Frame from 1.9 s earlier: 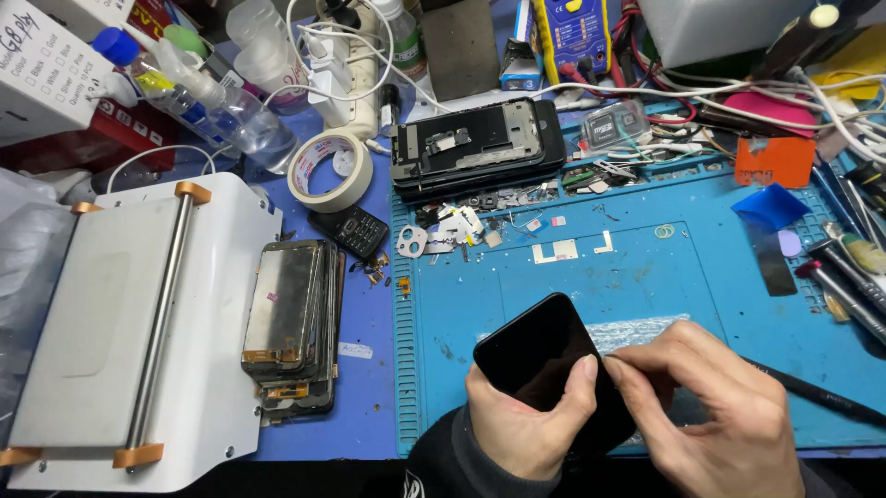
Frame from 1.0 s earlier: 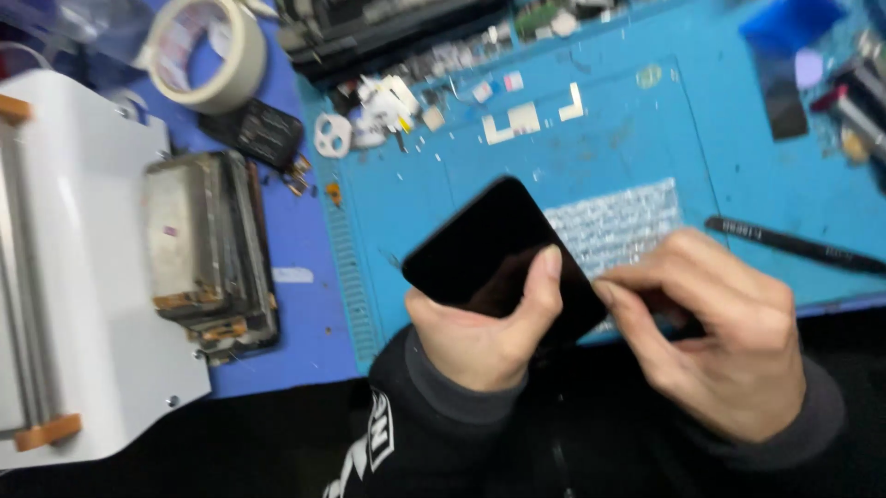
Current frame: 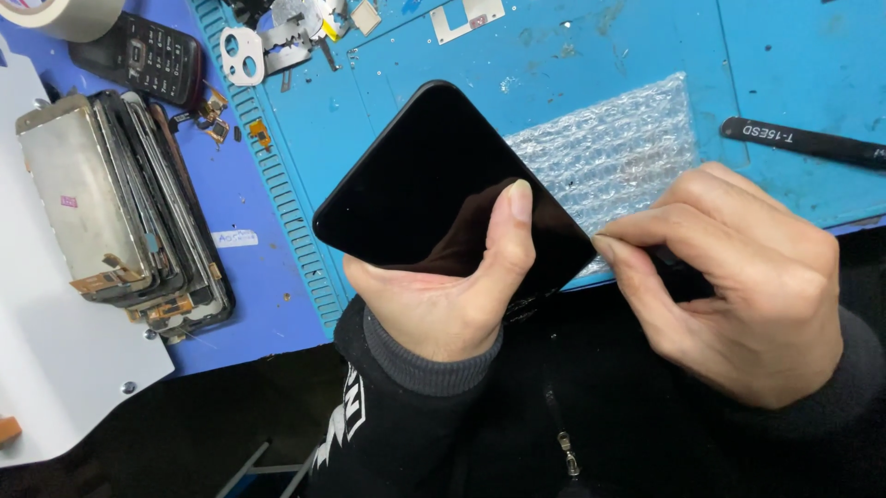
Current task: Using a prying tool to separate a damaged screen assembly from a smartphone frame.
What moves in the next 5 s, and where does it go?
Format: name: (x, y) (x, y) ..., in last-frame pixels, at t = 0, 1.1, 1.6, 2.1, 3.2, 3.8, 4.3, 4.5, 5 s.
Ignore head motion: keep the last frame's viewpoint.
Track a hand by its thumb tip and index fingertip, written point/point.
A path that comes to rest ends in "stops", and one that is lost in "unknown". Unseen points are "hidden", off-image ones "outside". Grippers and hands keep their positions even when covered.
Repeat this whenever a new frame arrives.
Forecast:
black smartphone: (457, 202) (451, 215) (452, 224) (446, 241) (451, 221) (456, 222) stops
thin dark prying blade: (594, 235) hidden hidden (649, 144) (558, 204) (561, 212) hidden hidden hidden
left hand: (522, 197)/(492, 181) (528, 218)/(494, 184) (535, 228)/(493, 174) (455, 217)/(451, 230) (512, 215)/(491, 188) (519, 218)/(495, 194) (523, 220)/(495, 189) (528, 225)/(502, 197) (529, 219)/(506, 195)
right hand: (607, 236)/(619, 227) (546, 162)/(560, 148) (511, 118)/(522, 125) (676, 158)/(672, 146) (570, 194)/(572, 184) (580, 211)/(586, 197) (554, 173)/(571, 178) (556, 167)/(571, 178) (580, 214)/(583, 203)

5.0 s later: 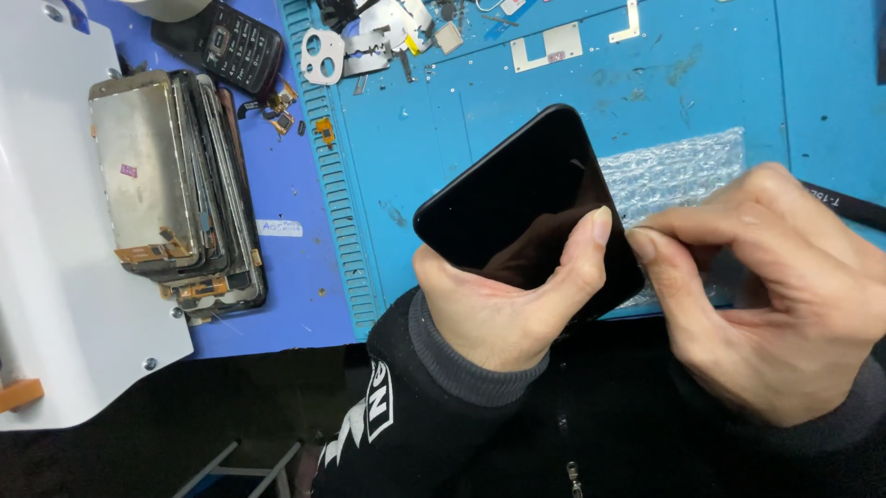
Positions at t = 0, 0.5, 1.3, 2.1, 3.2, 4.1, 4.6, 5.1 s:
black smartphone: (533, 221) (527, 212) (525, 210) (533, 223) (541, 233) (541, 237) (536, 245) (527, 249)
left hand: (603, 224)/(582, 198) (598, 221)/(577, 194) (590, 216)/(574, 202) (603, 235)/(580, 193) (568, 185)/(539, 133) (569, 190)/(555, 176) (577, 202)/(569, 174) (561, 196)/(537, 140)
right hand: (648, 227)/(658, 215) (657, 267)/(666, 252) (654, 262)/(662, 251) (629, 172)/(643, 176) (631, 150)/(647, 124) (635, 164)/(648, 147) (617, 147)/(639, 142) (669, 126)/(695, 113)

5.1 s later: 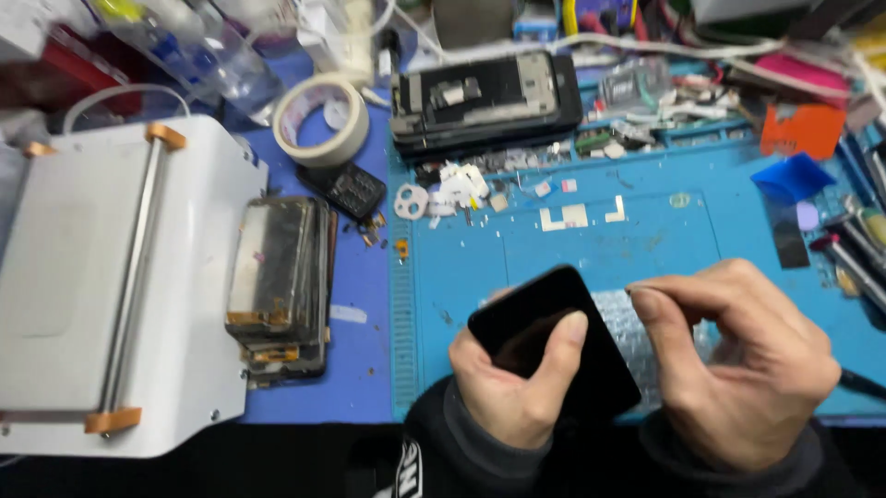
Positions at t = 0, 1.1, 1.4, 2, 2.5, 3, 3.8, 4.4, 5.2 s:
thin dark prying blade: (631, 292) hidden hidden (609, 301) (599, 292) hidden hidden hidden hidden
left hand: (580, 320)/(565, 284) (570, 299)/(564, 292) (583, 305)/(575, 292) (573, 302)/(571, 290) (573, 301)/(570, 278) (575, 299)/(570, 277) (580, 307)/(577, 297) (585, 301)/(583, 297) (591, 298)/(586, 295)
right hand: (644, 287)/(656, 282) (615, 297)/(620, 298) (616, 281)/(621, 284) (615, 280)/(622, 287) (610, 276)/(617, 282) (611, 277)/(618, 283) (607, 279)/(617, 284) (607, 273)/(616, 278) (614, 280)/(621, 284)

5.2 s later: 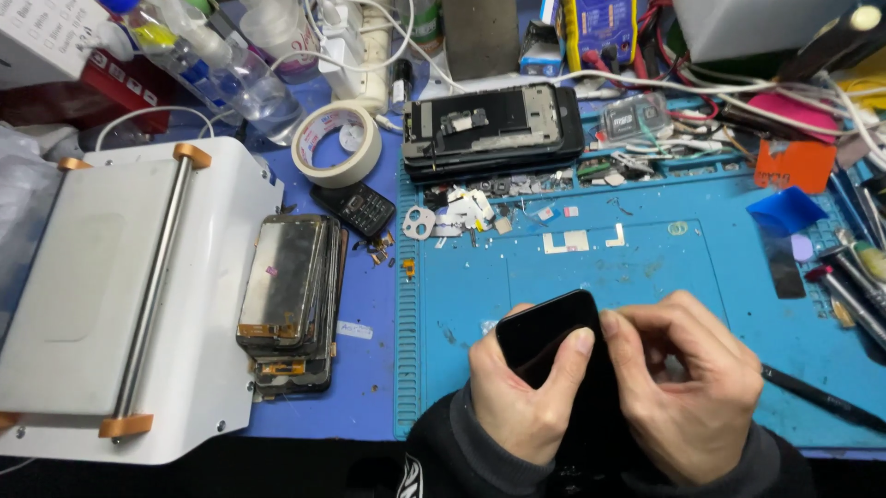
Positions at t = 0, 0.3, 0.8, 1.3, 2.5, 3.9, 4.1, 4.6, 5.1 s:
black smartphone: (568, 380) (556, 367) (555, 366) (541, 357) (534, 347) (536, 352) (538, 355) (537, 357) (531, 351)
thin dark prying blade: hidden hidden (610, 340) (630, 328) (596, 344) (598, 345) (602, 337) (597, 325) (609, 370)
left hand: (586, 334)/(580, 331) (575, 331)/(570, 325) (550, 319)/(555, 328) (541, 314)/(542, 343) (546, 320)/(542, 314) (550, 324)/(544, 322) (554, 328)/(549, 326) (555, 333)/(552, 330) (548, 327)/(544, 324)
right hand: (607, 317)/(613, 320) (595, 309)/(603, 317) (620, 315)/(623, 320) (635, 328)/(627, 313) (599, 353)/(606, 334) (601, 356)/(604, 342) (600, 350)/(607, 342) (595, 335)/(606, 331) (604, 377)/(611, 370)

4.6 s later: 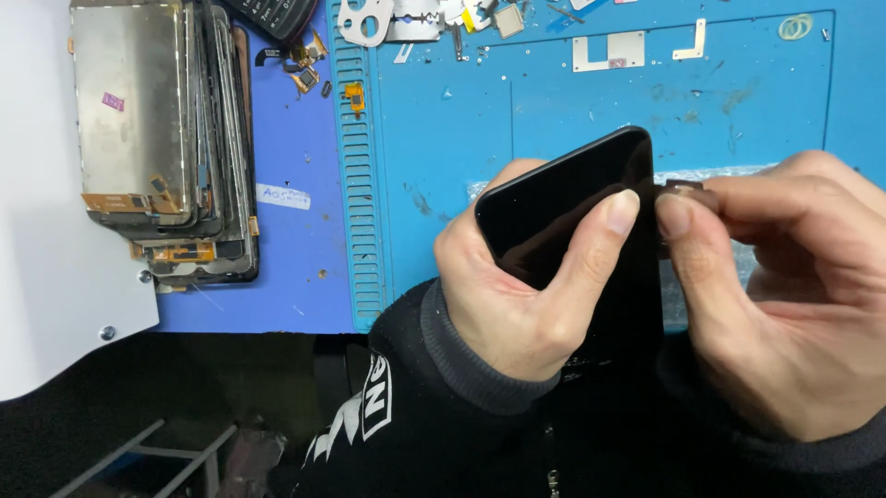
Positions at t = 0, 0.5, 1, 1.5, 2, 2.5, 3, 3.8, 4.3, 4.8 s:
black smartphone: (581, 246) (573, 236) (577, 246) (567, 236) (608, 325) (566, 161) (543, 113) (543, 119) (543, 125) (543, 129)
thin dark prying blade: (685, 194) (680, 260) (688, 214) (681, 265) (686, 331) (705, 216) (674, 180) (686, 194) (689, 203) (694, 194)
left hand: (623, 209)/(610, 202) (611, 198)/(599, 192) (630, 207)/(615, 205) (600, 185)/(588, 189) (595, 276)/(588, 225) (601, 155)/(541, 77) (595, 130)/(482, 47) (603, 151)/(475, 71) (611, 160)/(503, 88) (613, 168)/(529, 108)
right hand: (677, 209)/(700, 204) (668, 268)/(686, 260) (679, 225)/(696, 218) (680, 268)/(696, 255) (677, 343)/(682, 315) (706, 218)/(724, 184) (684, 181)/(703, 138) (677, 175)/(693, 158) (671, 192)/(691, 175) (672, 172)/(692, 163)

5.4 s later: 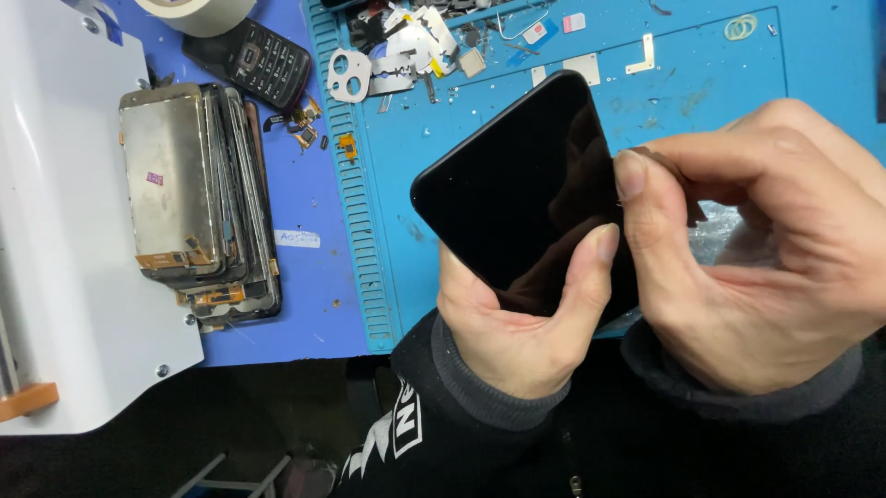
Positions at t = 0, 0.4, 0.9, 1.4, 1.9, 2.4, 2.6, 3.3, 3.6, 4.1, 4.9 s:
black smartphone: (534, 205) (540, 210) (505, 199) (525, 214) (538, 212) (539, 219) (544, 215) (525, 212) (510, 206) (535, 219) (498, 200)
thin dark prying blade: (670, 174) (670, 163) (674, 274) (679, 215) (695, 226) (698, 247) (700, 221) (699, 282) (688, 292) (696, 225) outside
left hand: (608, 236)/(543, 181) (610, 242)/(548, 180) (575, 227)/(498, 181) (606, 246)/(570, 202) (607, 250)/(547, 195) (612, 258)/(577, 221) (616, 259)/(582, 212) (596, 246)/(550, 210) (586, 237)/(535, 208) (613, 267)/(587, 217) (559, 223)/(470, 156)
right hand: (651, 172)/(662, 172) (649, 161)/(655, 168) (654, 262)/(667, 251) (645, 178)/(664, 196) (655, 200)/(670, 201) (662, 233)/(675, 222) (656, 205)/(672, 210) (651, 252)/(666, 239) (656, 265)/(666, 256) (657, 195)/(673, 209) outside

